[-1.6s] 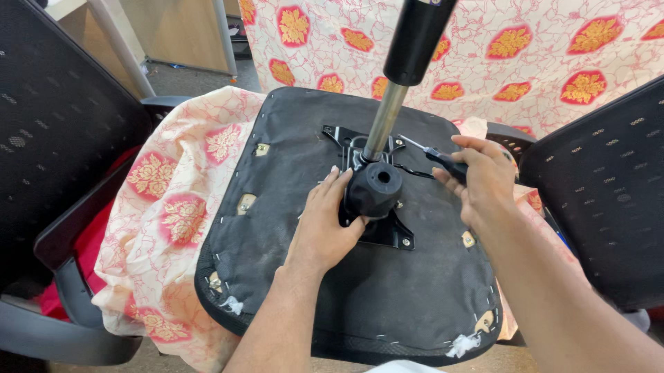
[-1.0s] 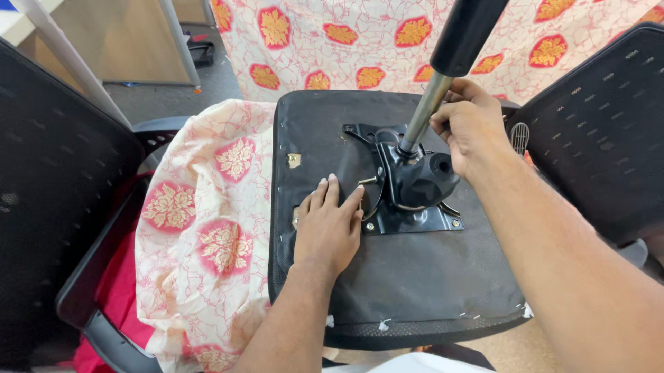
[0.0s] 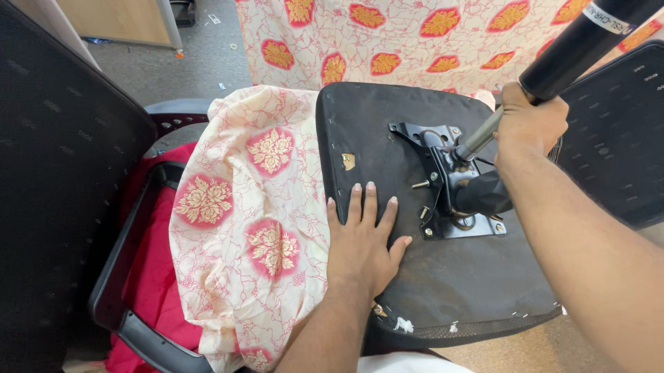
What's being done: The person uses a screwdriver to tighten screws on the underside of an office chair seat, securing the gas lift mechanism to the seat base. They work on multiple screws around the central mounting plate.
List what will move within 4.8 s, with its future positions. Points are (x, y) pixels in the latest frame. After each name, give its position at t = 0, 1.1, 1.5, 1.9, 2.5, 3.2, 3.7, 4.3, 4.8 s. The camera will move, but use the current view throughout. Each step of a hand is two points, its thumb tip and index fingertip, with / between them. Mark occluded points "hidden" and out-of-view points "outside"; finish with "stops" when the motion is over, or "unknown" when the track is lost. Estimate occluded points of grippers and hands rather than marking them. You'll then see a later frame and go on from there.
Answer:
black-handled screwdriver: hidden (505, 172) (519, 177) (524, 179) (549, 197) (559, 170) (418, 153) (310, 158) (301, 159)
left hand: (408, 237)/(392, 197) (399, 226)/(396, 188) (396, 226)/(395, 188) (398, 226)/(395, 190) (405, 213)/(397, 199) (408, 222)/(407, 217) (413, 178)/(394, 181) (345, 189)/(308, 187) (345, 187)/(306, 186)
right hand: (508, 88)/(514, 100) (460, 203)/(499, 172) (462, 188)/(512, 183) (466, 187)/(517, 182) (536, 195)/(539, 189) (539, 162)/(559, 165) (434, 91)/(443, 95) (399, 189)/(401, 173) (397, 177)/(408, 177)

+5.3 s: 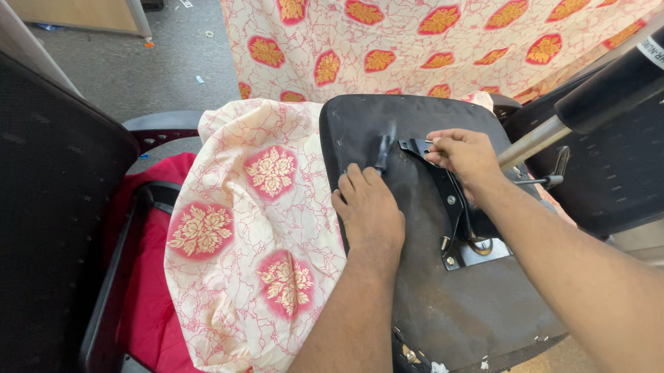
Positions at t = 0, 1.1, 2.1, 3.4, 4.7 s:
silver screw: (428, 142) (405, 145) (405, 145) (398, 156) (398, 156)
left hand: (382, 199)/(369, 176) (407, 221)/(385, 179) (405, 220)/(385, 178) (413, 215)/(405, 185) (414, 215)/(406, 186)
right hand: (436, 142)/(431, 139) (408, 148)/(414, 144) (410, 147)/(420, 148) (408, 152)/(429, 150) (407, 150)/(424, 144)

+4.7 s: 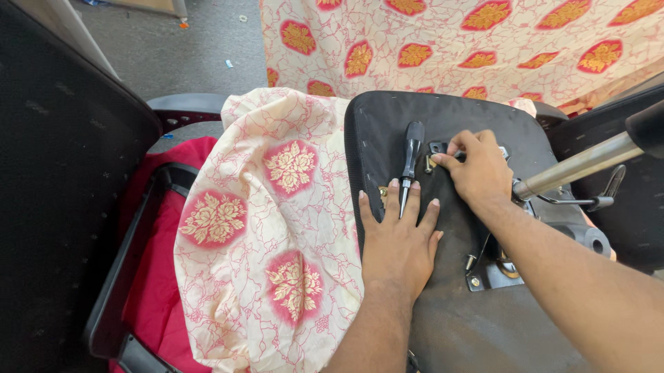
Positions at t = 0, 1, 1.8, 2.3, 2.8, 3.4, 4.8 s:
black-handled screwdriver: (410, 168) (410, 168) (410, 168) (410, 168) (396, 162) (502, 102) (500, 108)
silver screw: (427, 164) (449, 142) (426, 148) (437, 147) (437, 147) (445, 145) (441, 142)
left hand: (440, 233)/(433, 200) (436, 234)/(430, 201) (435, 233)/(430, 200) (422, 233)/(428, 202) (407, 243)/(417, 178) (441, 218)/(433, 177) (437, 220)/(433, 178)
right hand: (437, 159)/(456, 154) (453, 147)/(458, 142) (429, 148)/(443, 151) (453, 128)/(451, 133) (451, 120)/(432, 135) (522, 86)/(560, 41) (513, 93)/(550, 55)

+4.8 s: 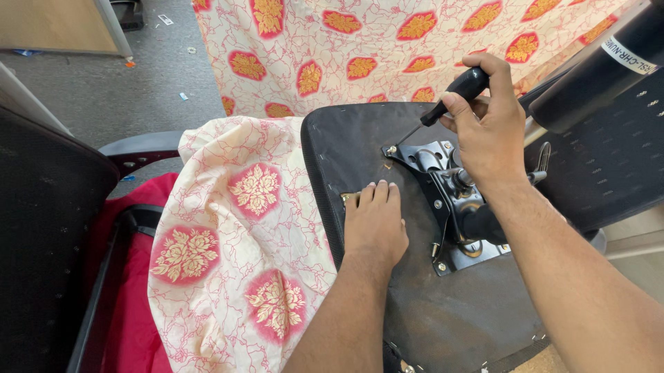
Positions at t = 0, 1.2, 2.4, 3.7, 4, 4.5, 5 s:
black-handled screwdriver: (437, 112) (433, 117) (430, 127) stops
left hand: (402, 221)/(392, 182) (394, 186)/(396, 156) (401, 199)/(399, 164) (399, 199)/(396, 166) (410, 206)/(398, 165) (414, 226)/(397, 165) (413, 226)/(397, 165)
right hand: (444, 99)/(467, 63) (446, 108)/(463, 68) (438, 123)/(463, 90) (437, 111)/(457, 110) (446, 107)/(458, 84) (443, 99)/(463, 89) (438, 98)/(459, 94)

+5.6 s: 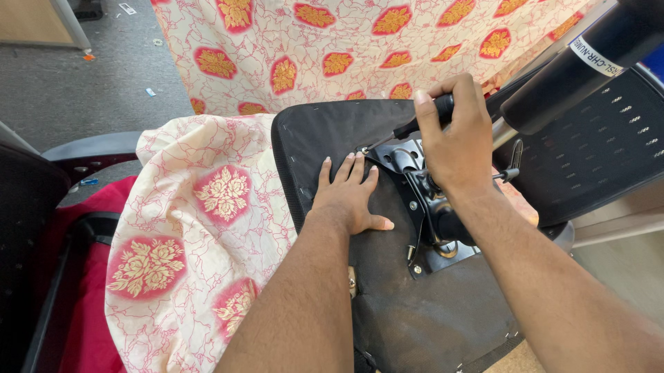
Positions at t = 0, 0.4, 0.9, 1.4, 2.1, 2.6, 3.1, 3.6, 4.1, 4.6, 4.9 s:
right hand: (420, 92)/(436, 95) (411, 109)/(436, 106) (406, 111)/(430, 105) (416, 106)/(439, 102) (415, 98)/(440, 88) (401, 108)/(417, 102) (411, 102)/(428, 90) (409, 109)/(433, 101) (411, 102)/(431, 100) (414, 102)/(428, 76) (415, 93)/(438, 88)

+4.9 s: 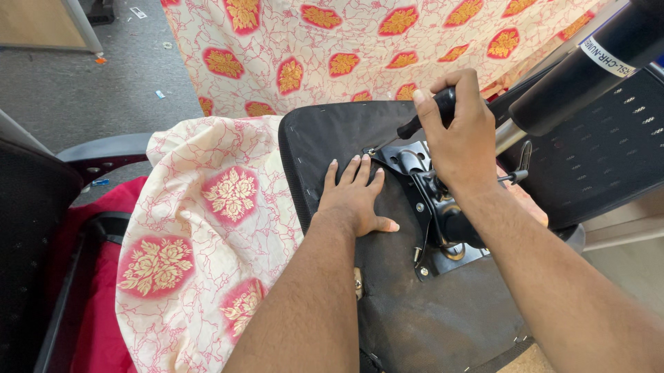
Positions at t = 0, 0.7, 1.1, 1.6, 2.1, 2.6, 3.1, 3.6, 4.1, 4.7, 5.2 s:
black-handled screwdriver: (412, 126) (413, 125) (408, 128) (408, 129) (412, 126) (406, 127) (403, 120) (403, 117) (401, 121) (402, 119) (397, 119)
right hand: (419, 94)/(442, 88) (431, 99)/(444, 78) (414, 100)/(436, 101) (416, 103)/(436, 106) (421, 100)/(446, 101) (409, 104)/(437, 100) (405, 91)/(426, 87) (414, 80)/(424, 64) (412, 86)/(425, 70) (410, 95)/(418, 74) (412, 90)/(410, 70)

